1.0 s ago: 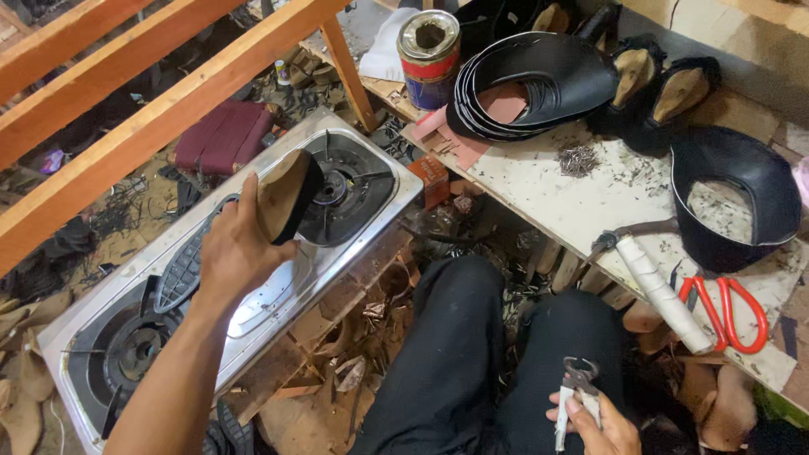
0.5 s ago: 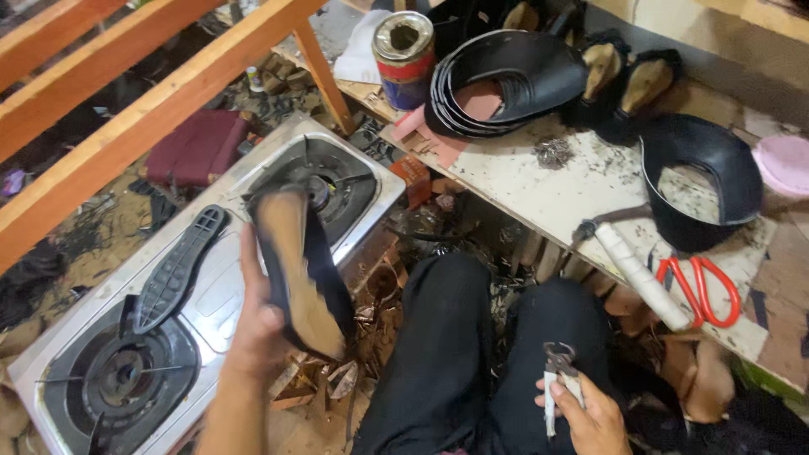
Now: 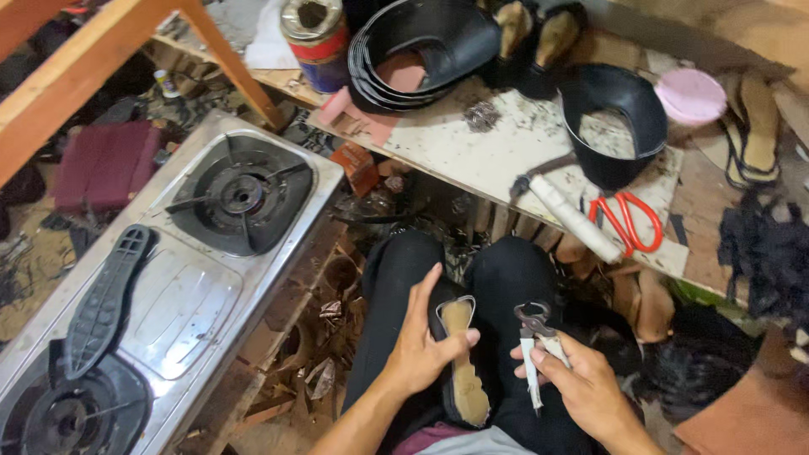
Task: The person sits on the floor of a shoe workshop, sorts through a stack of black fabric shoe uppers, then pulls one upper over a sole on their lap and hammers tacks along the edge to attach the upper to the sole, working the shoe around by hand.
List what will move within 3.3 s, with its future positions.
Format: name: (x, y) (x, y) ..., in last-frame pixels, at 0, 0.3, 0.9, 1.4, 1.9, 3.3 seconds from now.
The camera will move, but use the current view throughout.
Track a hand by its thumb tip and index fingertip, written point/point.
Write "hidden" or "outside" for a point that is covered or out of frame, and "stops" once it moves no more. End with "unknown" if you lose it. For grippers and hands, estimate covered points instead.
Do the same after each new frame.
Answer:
black shoe with tan sole: (460, 361) (479, 375) (499, 393) (492, 390) (478, 383) (480, 366)
white-handled pincers: (535, 346) (528, 385) (562, 377) (536, 376) (505, 367) (524, 350)
left hand: (475, 341)/(441, 269) (473, 318)/(477, 291) (504, 320)/(516, 324) (490, 311)/(503, 325) (468, 301)/(486, 315) (492, 325)/(493, 286)
right hand: (537, 351)/(523, 344) (528, 388)/(509, 381) (554, 390)/(550, 396) (536, 391)/(546, 394) (497, 365)/(505, 362) (520, 366)/(517, 326)

